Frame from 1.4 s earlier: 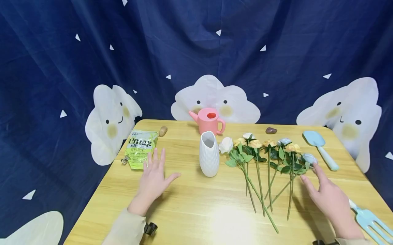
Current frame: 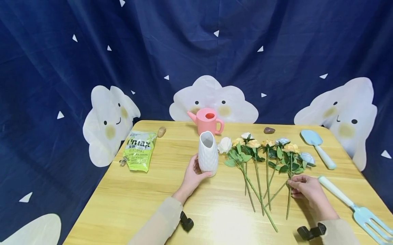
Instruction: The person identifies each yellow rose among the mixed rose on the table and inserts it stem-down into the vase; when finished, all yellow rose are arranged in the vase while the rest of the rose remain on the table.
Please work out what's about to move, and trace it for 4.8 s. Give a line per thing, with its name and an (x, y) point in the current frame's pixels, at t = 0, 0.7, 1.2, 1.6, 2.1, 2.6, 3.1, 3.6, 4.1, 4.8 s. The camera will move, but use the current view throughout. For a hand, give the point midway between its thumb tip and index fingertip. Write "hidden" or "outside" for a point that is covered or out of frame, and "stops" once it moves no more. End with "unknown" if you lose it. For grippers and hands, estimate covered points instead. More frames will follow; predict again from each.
yellow rose: (291, 148) (293, 133) (287, 117) (270, 99) (245, 64) (224, 64) (206, 83) (187, 95) (181, 105) (207, 136)
right hand: (290, 183) (289, 169) (277, 154) (257, 138) (231, 113) (215, 112) (208, 125) (203, 129) (202, 136) (210, 145)

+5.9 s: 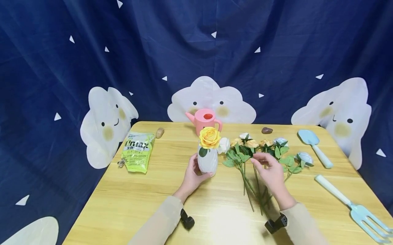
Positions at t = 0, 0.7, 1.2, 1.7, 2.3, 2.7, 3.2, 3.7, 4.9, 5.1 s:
yellow rose: (266, 144) (266, 144) (264, 144) (269, 129) (256, 96) (244, 76) (256, 46) (237, 60) (211, 108) (211, 108)
right hand: (252, 158) (266, 169) (265, 168) (266, 159) (249, 132) (235, 115) (232, 91) (221, 101) (216, 130) (220, 131)

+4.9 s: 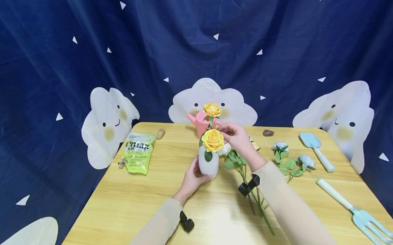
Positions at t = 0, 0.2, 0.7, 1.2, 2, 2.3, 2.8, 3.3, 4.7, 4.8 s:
yellow rose: (254, 146) (254, 146) (254, 146) (254, 146) (252, 146) (254, 144) (266, 124) (284, 96) (288, 89) (287, 89)
right hand: (217, 132) (221, 133) (241, 140) (256, 157) (255, 172) (257, 169) (259, 153) (262, 126) (251, 115) (250, 115)

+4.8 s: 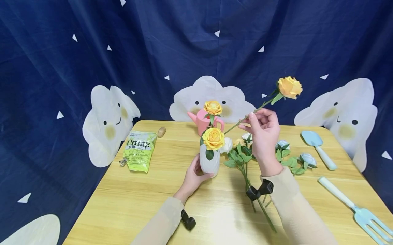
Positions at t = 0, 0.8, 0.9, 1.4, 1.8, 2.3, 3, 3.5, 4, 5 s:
yellow rose: (290, 87) (251, 103) (248, 103) (223, 125) stops
yellow rose: (239, 143) (239, 143) (239, 143) (239, 143) (239, 143) (239, 143) (239, 143) (239, 143) (239, 140) (274, 107)
right hand: (251, 114) (226, 128) (224, 129) (228, 137) (240, 143) (253, 156) (247, 166) (243, 167) (244, 165) (259, 140)

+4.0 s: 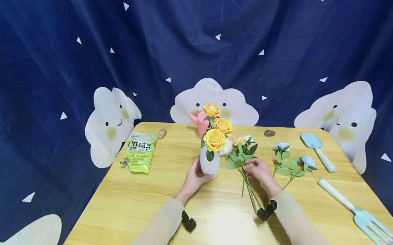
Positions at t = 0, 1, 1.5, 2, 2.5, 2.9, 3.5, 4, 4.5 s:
yellow rose: (239, 142) (274, 109) (308, 89) (311, 81) (280, 81) (262, 91) stops
right hand: (245, 166) (259, 141) (267, 117) (264, 106) (245, 110) (234, 119) (234, 118) (235, 118) (237, 117)

